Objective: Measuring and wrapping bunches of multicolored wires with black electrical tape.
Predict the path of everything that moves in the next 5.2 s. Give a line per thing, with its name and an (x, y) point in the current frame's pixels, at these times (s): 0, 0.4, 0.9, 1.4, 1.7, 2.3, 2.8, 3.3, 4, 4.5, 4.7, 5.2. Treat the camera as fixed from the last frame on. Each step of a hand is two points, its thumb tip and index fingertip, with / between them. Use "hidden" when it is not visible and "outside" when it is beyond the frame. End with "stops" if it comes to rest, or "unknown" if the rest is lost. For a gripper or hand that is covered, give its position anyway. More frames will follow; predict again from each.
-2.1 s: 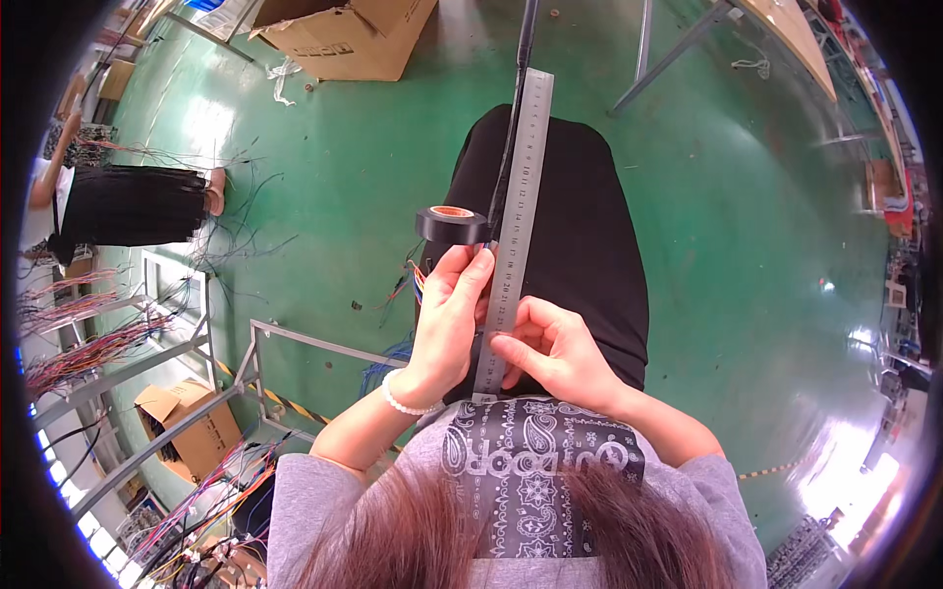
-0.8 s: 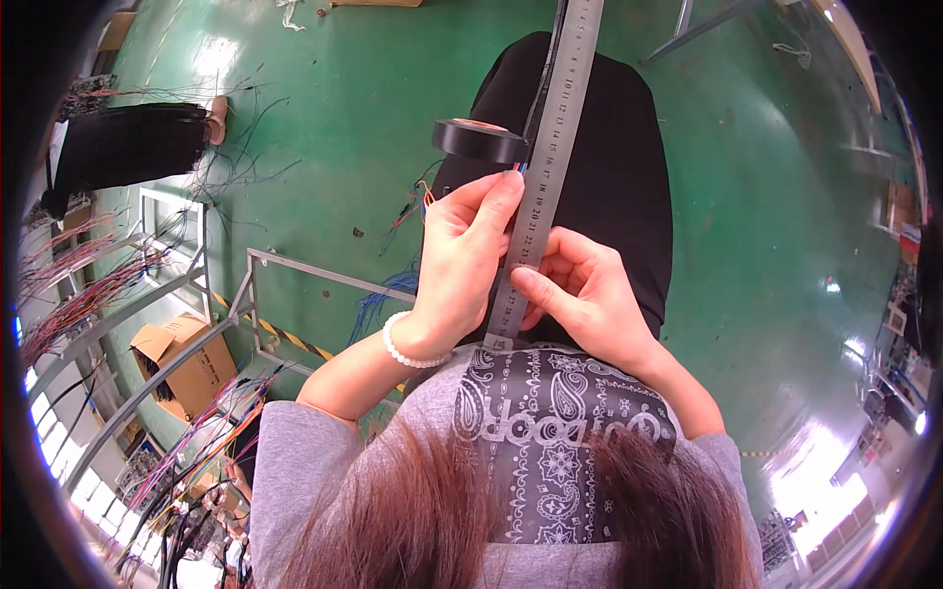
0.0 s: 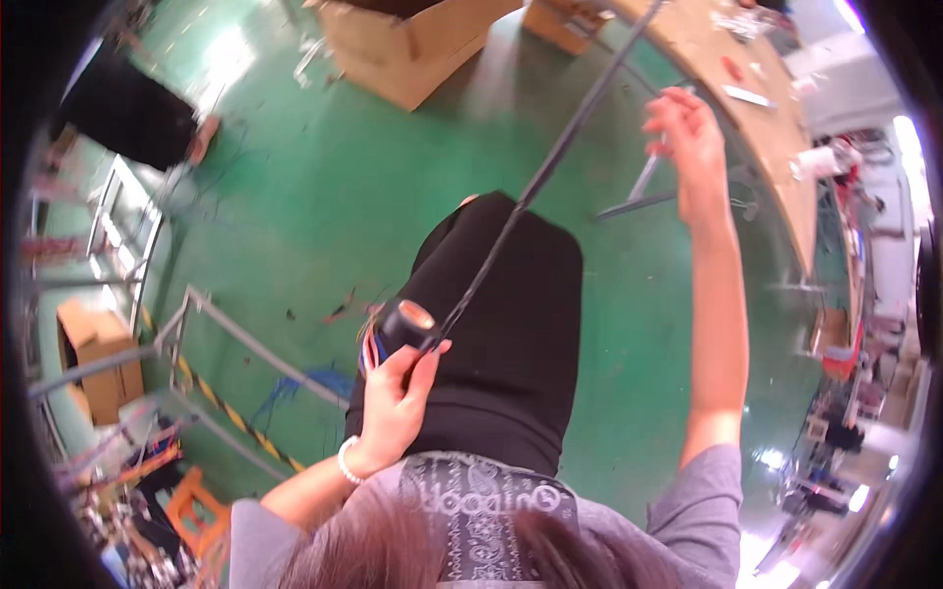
roll of black electrical tape: (408, 325) (448, 340) (508, 369) (432, 332) (472, 357) (457, 352) (490, 383) (521, 413) (525, 375) (528, 349) (534, 347) hidden
multicolored wire bundle, partly taped: (439, 339) (436, 346) (448, 348) (452, 364) (449, 358) (472, 377) (482, 367) (457, 309) (480, 216) (517, 273) (506, 258) (442, 271)
left hand: (432, 355)/(444, 348) (438, 360)/(441, 371) (437, 360)/(446, 375) (442, 371)/(454, 399) (439, 364)/(449, 394) (464, 388)/(471, 400) (474, 375)/(467, 395) (440, 304)/(468, 348) (500, 160)/(510, 199) (532, 225)/(543, 268) (512, 207)/(534, 245) (429, 340)/(436, 302)
right hand: (665, 104)/(657, 100) (461, 363)/(466, 342) (494, 393)/(506, 375) (560, 321)/(533, 318) (464, 372)/(440, 337) (462, 357)/(427, 329) (560, 458)/(558, 470) (486, 406)/(489, 386) (516, 294)/(516, 283) (486, 333)/(490, 315) (495, 329)/(496, 320) (538, 342)/(528, 335)

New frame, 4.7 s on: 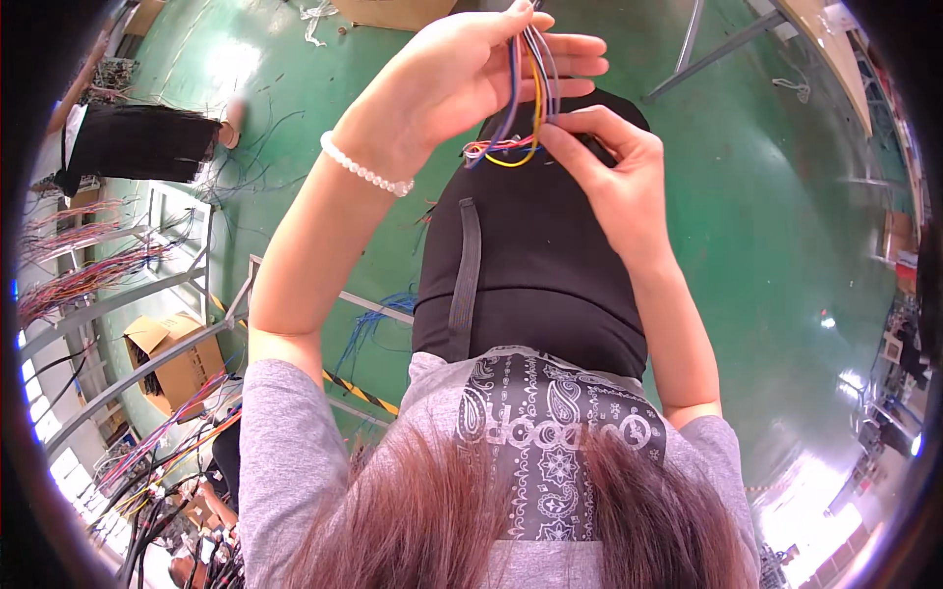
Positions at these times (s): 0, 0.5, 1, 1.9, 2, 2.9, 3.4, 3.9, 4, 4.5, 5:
roll of black electrical tape: (597, 150) hidden hidden (544, 264) (543, 264) (511, 264) (488, 263) (488, 258) (485, 261) (461, 281) (471, 297)
multicolored wire bundle, partly taped: (533, 52) (471, 83) (524, 151) (513, 159) (512, 160) (491, 156) (481, 158) stops
left hand: (520, 2)/(555, 27) (475, 159)/(478, 132) (502, 274)/(499, 275) (493, 267)/(505, 267) (495, 270)/(505, 268) (467, 298)/(464, 285) (436, 315)/(438, 302) (447, 290)/(453, 292) (448, 291)/(454, 297) (438, 297)/(442, 321) (435, 294)/(436, 324)
right hand: (547, 136)/(547, 130) (596, 132)/(584, 131) (519, 273)/(514, 260) (507, 265)/(515, 265) (506, 265)/(516, 266) (478, 268)/(476, 262) (450, 272)/(459, 274) (445, 268)/(458, 268) (443, 270)/(456, 274) (463, 289)/(439, 262) (487, 298)/(448, 271)

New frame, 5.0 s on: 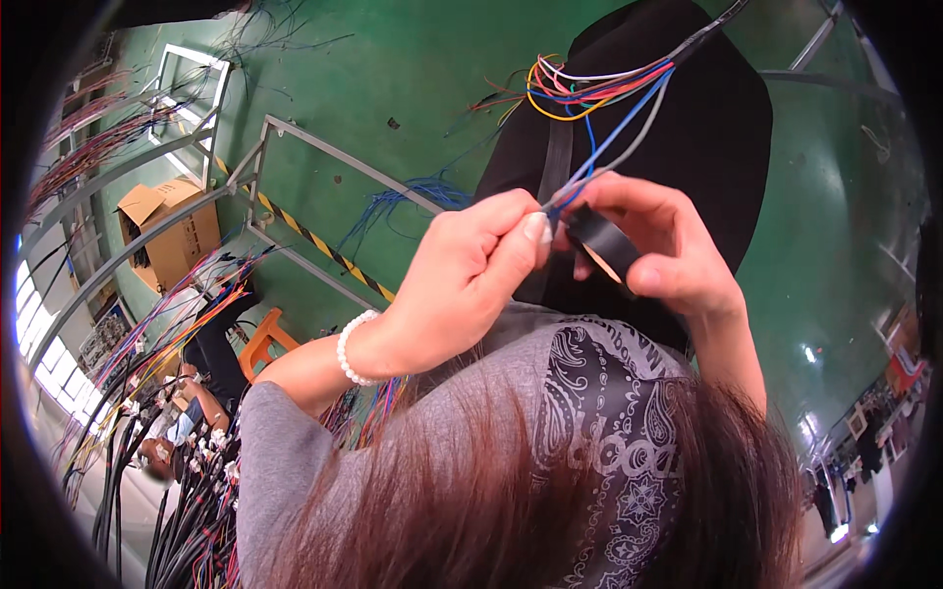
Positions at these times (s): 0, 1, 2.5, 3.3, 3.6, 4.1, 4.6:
roll of black electrical tape: (603, 250) (568, 215) (549, 178) (553, 188) (536, 159) (569, 185) (625, 176)
left hand: (542, 223)/(526, 260) (541, 213)/(526, 261) (548, 235)/(530, 233) (550, 226)/(552, 259) (555, 241)/(546, 245) (564, 222)/(573, 274) (545, 176)/(524, 197)
right hand: (645, 273)/(564, 196) (588, 219)/(531, 173) (622, 276)/(574, 203) (581, 236)/(535, 160) (630, 207)/(590, 192) (600, 233)/(515, 125) (593, 187)/(568, 171)

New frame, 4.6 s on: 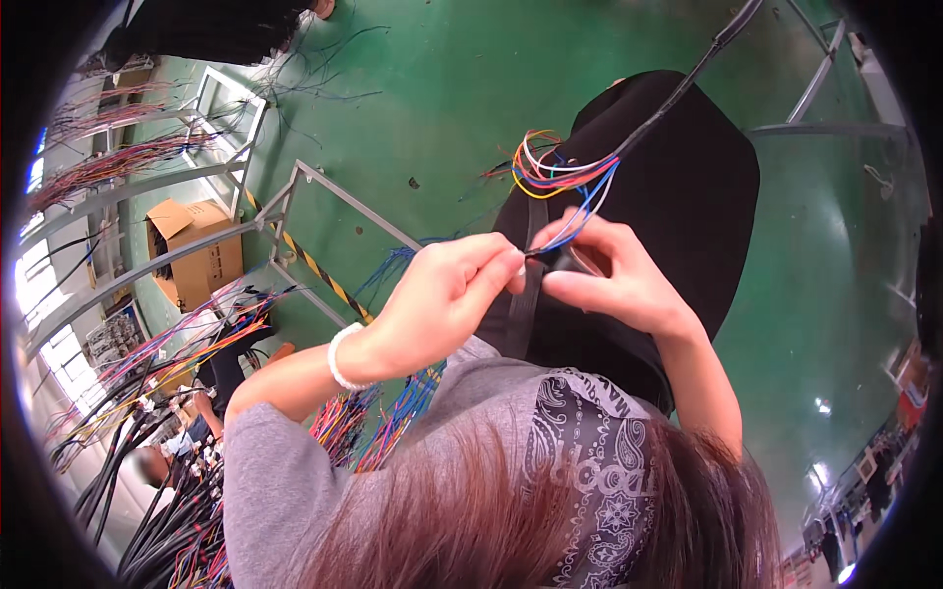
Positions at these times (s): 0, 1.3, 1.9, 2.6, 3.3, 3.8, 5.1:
roll of black electrical tape: (586, 259) (527, 208) (580, 245) (569, 304) (630, 300) (670, 298) hidden
multicolored wire bundle, partly taped: (609, 163) (612, 173) (599, 165) (621, 193) (624, 187) (655, 219) (602, 165)
left hand: (517, 261)/(501, 277) (539, 269)/(546, 279) (527, 253)/(529, 291) (554, 287)/(544, 332) (556, 296)/(531, 322) (569, 320)/(521, 357) (576, 214)/(573, 227)
right hand: (555, 271)/(541, 254) (556, 235)/(542, 220) (567, 263)/(533, 222) (580, 259)/(533, 243) (643, 356)/(653, 336) (635, 275)/(649, 274) (636, 184)/(622, 189)

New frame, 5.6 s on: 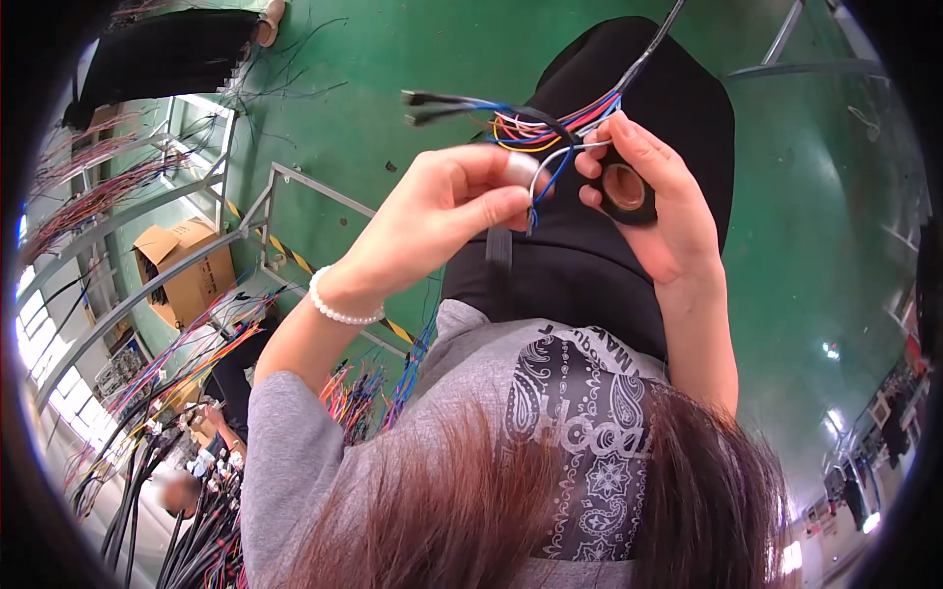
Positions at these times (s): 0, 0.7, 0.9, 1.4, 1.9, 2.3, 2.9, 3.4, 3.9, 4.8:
roll of black electrical tape: (628, 191) (616, 276) (618, 291) (612, 264) (606, 251) (597, 243) (583, 232) (581, 230) (579, 249) (554, 255)
multicolored wire bundle, partly taped: (604, 109) (598, 134) (600, 126) (601, 125) (607, 118) (605, 117) (598, 116) (594, 117) (586, 107) (598, 116)
left hand: (528, 193)/(538, 192) (485, 224)/(493, 234) (503, 251)/(520, 236) (526, 263)/(546, 224) (539, 261)/(554, 218) (528, 260)/(538, 225) (514, 275)/(524, 243) (530, 250)/(524, 210) (510, 236)/(523, 247) (520, 247)/(519, 260)
right hand: (615, 126)/(590, 138) (573, 258)/(576, 257) (557, 290)/(565, 284) (562, 261)/(564, 257) (564, 241)/(565, 242) (573, 236)/(568, 227) (546, 217)/(550, 219) (538, 218)/(545, 216) (561, 258)/(557, 199) (555, 283)/(530, 220)

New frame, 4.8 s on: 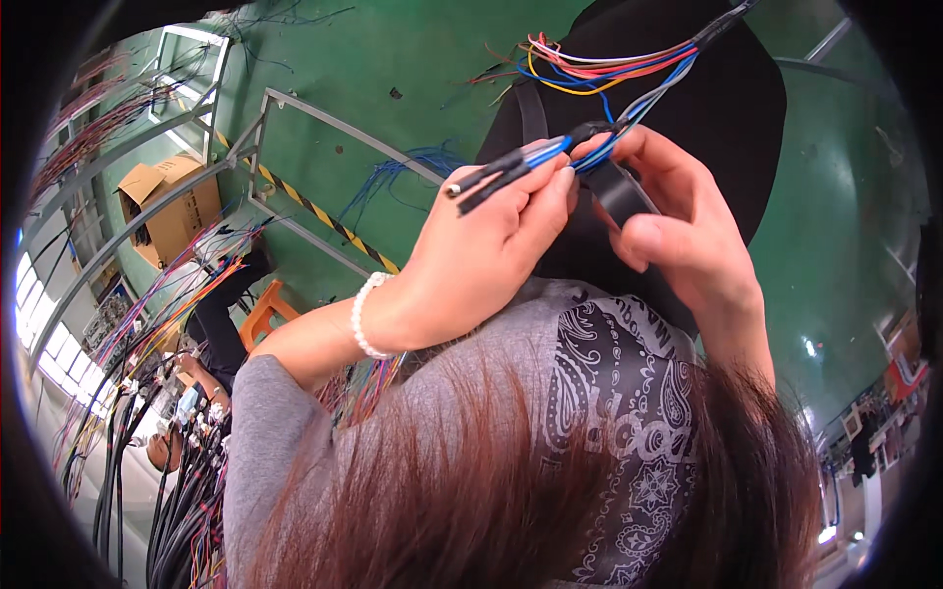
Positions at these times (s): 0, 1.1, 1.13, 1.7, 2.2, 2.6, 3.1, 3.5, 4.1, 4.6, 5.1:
roll of black electrical tape: (620, 202) (526, 102) (538, 117) (647, 150) (583, 154) (647, 203) (638, 233) (666, 266) (607, 203) (613, 194) (660, 221)
multicolored wire bundle, partly taped: (685, 54) (649, 41) (660, 47) (667, 52) (708, 86) (724, 116) (705, 97) (722, 112) (745, 129) (738, 129) (719, 113)
left hand: (570, 185)/(563, 200) (557, 187)/(552, 193) (564, 186)/(562, 202) (562, 179)/(564, 206) (599, 236)/(602, 220) (602, 257)/(598, 243) (578, 229)/(603, 204) (588, 259)/(624, 225) (612, 272)/(621, 246) (602, 270)/(598, 247) (572, 243)/(575, 232)
right hand: (626, 238)/(587, 155) (616, 228)/(606, 153) (626, 192)/(618, 141) (617, 187)/(590, 123) (624, 189)/(610, 140) (671, 259)/(614, 151) (680, 328)/(685, 220) (660, 336)/(679, 213) (706, 197)/(642, 149) (693, 250)/(592, 151) (662, 233)/(638, 206)

